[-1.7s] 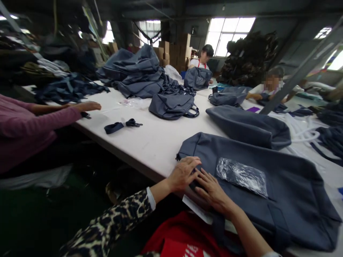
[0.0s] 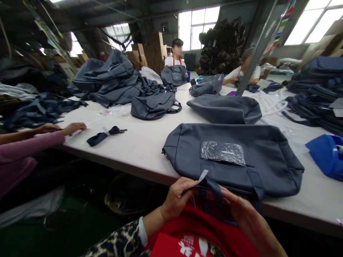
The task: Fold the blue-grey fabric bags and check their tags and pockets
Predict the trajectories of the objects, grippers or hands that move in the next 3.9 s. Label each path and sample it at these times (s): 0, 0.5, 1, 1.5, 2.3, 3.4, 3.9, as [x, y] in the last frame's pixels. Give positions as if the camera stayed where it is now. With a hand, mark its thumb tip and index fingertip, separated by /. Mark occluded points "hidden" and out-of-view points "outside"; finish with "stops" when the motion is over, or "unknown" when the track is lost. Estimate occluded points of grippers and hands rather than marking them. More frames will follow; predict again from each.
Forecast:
blue-grey duffel bag with clear pocket: [232, 158] [234, 158] [230, 158] [230, 158] [230, 158] [224, 154] [223, 156]
black hang tag: [195, 184] [192, 178] [202, 173] [207, 172] [210, 173] hidden [206, 177]
left hand: [194, 190]/[200, 185] [184, 179]/[187, 183] [198, 173]/[199, 179] [202, 174]/[200, 175] [192, 194]/[192, 196] [210, 164]/[215, 157] [211, 168]/[213, 155]
right hand: [233, 201]/[214, 194] [239, 192]/[235, 189] [234, 201]/[235, 186] [212, 179]/[219, 163] [214, 175]/[212, 174] [207, 166]/[204, 162] [241, 225]/[239, 210]

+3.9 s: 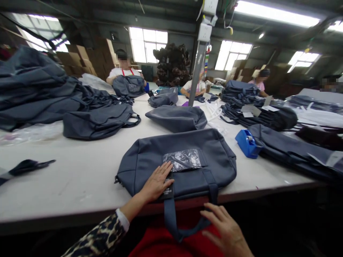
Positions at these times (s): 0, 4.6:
blue-grey duffel bag with clear pocket: [180, 164] [169, 163]
left hand: [171, 179]/[173, 165] [180, 159]/[181, 157]
right hand: [202, 226]/[198, 212] [181, 166]/[182, 155]

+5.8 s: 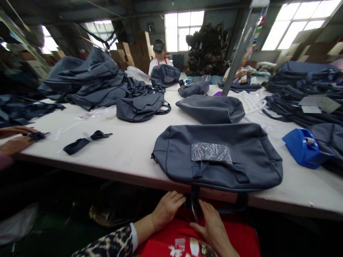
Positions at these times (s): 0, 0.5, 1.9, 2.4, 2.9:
blue-grey duffel bag with clear pocket: [217, 156] [218, 156] [216, 157] [214, 155] [233, 129]
left hand: [178, 205]/[186, 199] [179, 214]/[185, 200] [206, 192]/[214, 186] [213, 184]/[220, 178] [222, 125]/[226, 122]
right hand: [195, 219]/[196, 201] [200, 220]/[198, 220] [229, 222]/[223, 222] [223, 221]/[219, 227] [240, 194]/[231, 181]

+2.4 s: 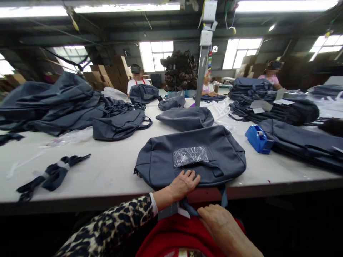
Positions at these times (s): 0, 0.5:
blue-grey duffel bag with clear pocket: [192, 157] [196, 132]
left hand: [194, 184]/[199, 176] [188, 130]/[192, 128]
right hand: [205, 215]/[203, 221] [208, 182]/[201, 173]

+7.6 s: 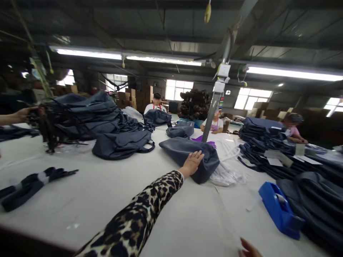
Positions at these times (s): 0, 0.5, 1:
blue-grey duffel bag: [190, 157] [188, 154] [147, 187]
left hand: [198, 165]/[205, 157] [201, 155]/[202, 158] [103, 178]/[108, 172]

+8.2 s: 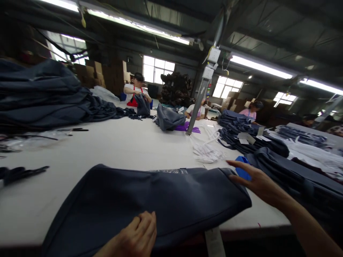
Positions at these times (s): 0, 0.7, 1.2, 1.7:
blue-grey duffel bag: [150, 207] [190, 180] [172, 198] [178, 199]
left hand: [147, 236]/[155, 225] [231, 165]/[235, 163] [146, 178]/[148, 179] [153, 166]/[144, 167]
right hand: [231, 181]/[226, 166] [180, 177]/[189, 161] [187, 184]/[195, 177] [210, 190]/[207, 162]

